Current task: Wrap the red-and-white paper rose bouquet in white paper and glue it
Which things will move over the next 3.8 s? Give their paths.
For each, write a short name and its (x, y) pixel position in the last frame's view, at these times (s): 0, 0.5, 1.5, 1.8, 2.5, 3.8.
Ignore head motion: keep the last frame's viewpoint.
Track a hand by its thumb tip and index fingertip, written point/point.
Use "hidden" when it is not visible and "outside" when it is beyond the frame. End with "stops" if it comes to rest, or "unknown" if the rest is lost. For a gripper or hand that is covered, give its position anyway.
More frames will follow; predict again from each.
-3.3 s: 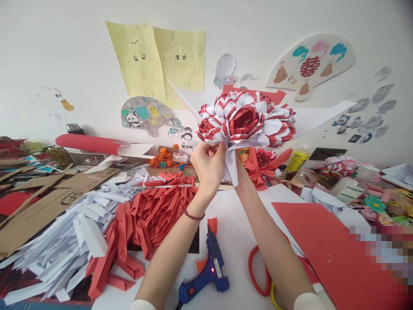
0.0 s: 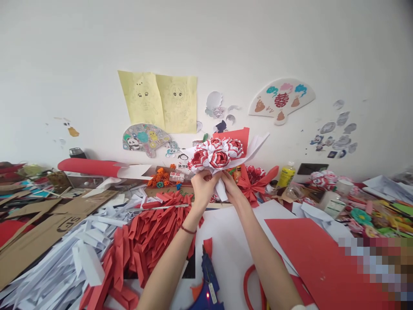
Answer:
red-and-white paper rose bouquet with paper wrapping: (221, 158) (216, 153) (212, 152) (212, 148) (209, 144) (214, 136)
left hand: (220, 172)/(213, 182) (218, 169)/(212, 178) (212, 167)/(207, 177) (210, 166)/(208, 173) (213, 168)/(212, 174) (210, 164)/(207, 169)
right hand: (219, 171)/(217, 170) (217, 168)/(217, 166) (213, 167)/(211, 166) (217, 164)/(213, 164) (213, 176)/(207, 169) (202, 184)/(207, 164)

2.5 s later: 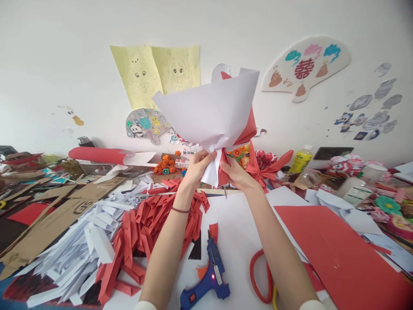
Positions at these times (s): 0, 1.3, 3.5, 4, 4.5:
red-and-white paper rose bouquet with paper wrapping: (213, 125) (218, 115) (231, 139) (228, 139) (227, 139)
right hand: (217, 161)/(212, 154) (206, 170)/(211, 149) (226, 158)/(220, 152) (222, 157)/(217, 154) (221, 157)/(220, 150)

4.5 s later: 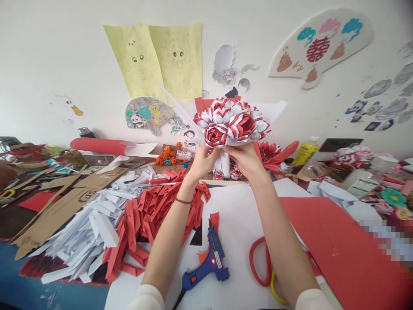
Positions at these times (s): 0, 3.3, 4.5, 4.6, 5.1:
red-and-white paper rose bouquet with paper wrapping: (230, 127) (314, 113) (364, 106) (354, 110) (340, 114)
scissors with red and yellow handles: (267, 260) (267, 260) (261, 182) (259, 179) (254, 175)
left hand: (222, 145)/(218, 154) outside (270, 192)/(255, 184) (266, 184)/(254, 180) (261, 178)/(251, 181)
right hand: (223, 146)/(222, 139) (290, 139)/(291, 130) (320, 116)/(310, 118) (311, 119)/(301, 121) (302, 120)/(292, 121)

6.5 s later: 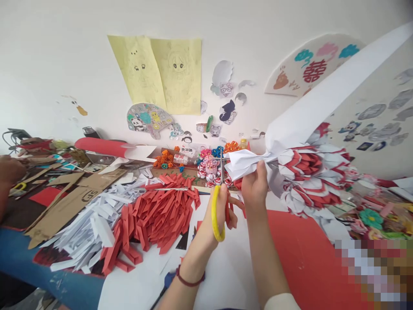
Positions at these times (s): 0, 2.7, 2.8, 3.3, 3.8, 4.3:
red-and-white paper rose bouquet with paper wrapping: (296, 162) (330, 228) (331, 228) (333, 230) (336, 232) (355, 238)
scissors with red and yellow handles: (220, 189) (261, 231) (261, 231) (262, 229) (263, 233) (258, 241)
left hand: (226, 181)/(232, 197) (265, 223)/(269, 254) (266, 224)/(270, 255) (266, 221)/(275, 252) (272, 228)/(268, 252) (260, 245)/(253, 256)
right hand: (262, 159)/(256, 150) (298, 221)/(301, 213) (299, 222)/(304, 215) unknown

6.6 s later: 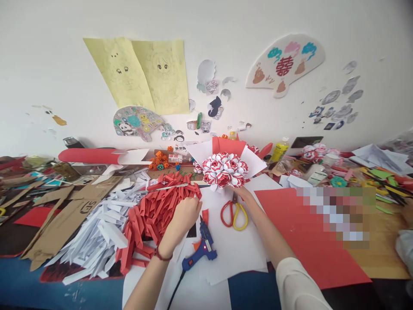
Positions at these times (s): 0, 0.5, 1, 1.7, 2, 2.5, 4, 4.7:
red-and-white paper rose bouquet with paper wrapping: (225, 167) hidden hidden (300, 145) (291, 139) (274, 140) (248, 144) (248, 144)
scissors with red and yellow handles: (234, 209) (234, 209) (234, 209) (232, 205) (222, 185) (229, 172) (218, 175) (213, 171)
left hand: (199, 201)/(197, 210) (200, 201)/(198, 209) (210, 219)/(212, 226) (232, 211)/(229, 215) (230, 194)/(222, 192) (227, 176)/(220, 172) (218, 180)/(212, 174) (212, 173)/(205, 173)

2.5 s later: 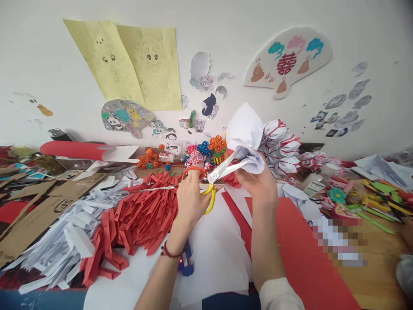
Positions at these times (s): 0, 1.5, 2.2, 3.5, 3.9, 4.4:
red-and-white paper rose bouquet with paper wrapping: (265, 146) (236, 149) (236, 148) (249, 161) stops
scissors with red and yellow handles: (210, 179) (197, 183) (193, 177) (207, 173) (205, 174) (204, 174)
left hand: (210, 183)/(203, 178) (199, 188)/(193, 181) (194, 179)/(186, 178) (212, 174)/(201, 177) (211, 176)/(199, 180) (208, 175)/(198, 179)
right hand: (250, 151)/(250, 148) (233, 153)/(235, 151) (227, 154)/(226, 151) (237, 158)/(236, 159) stops

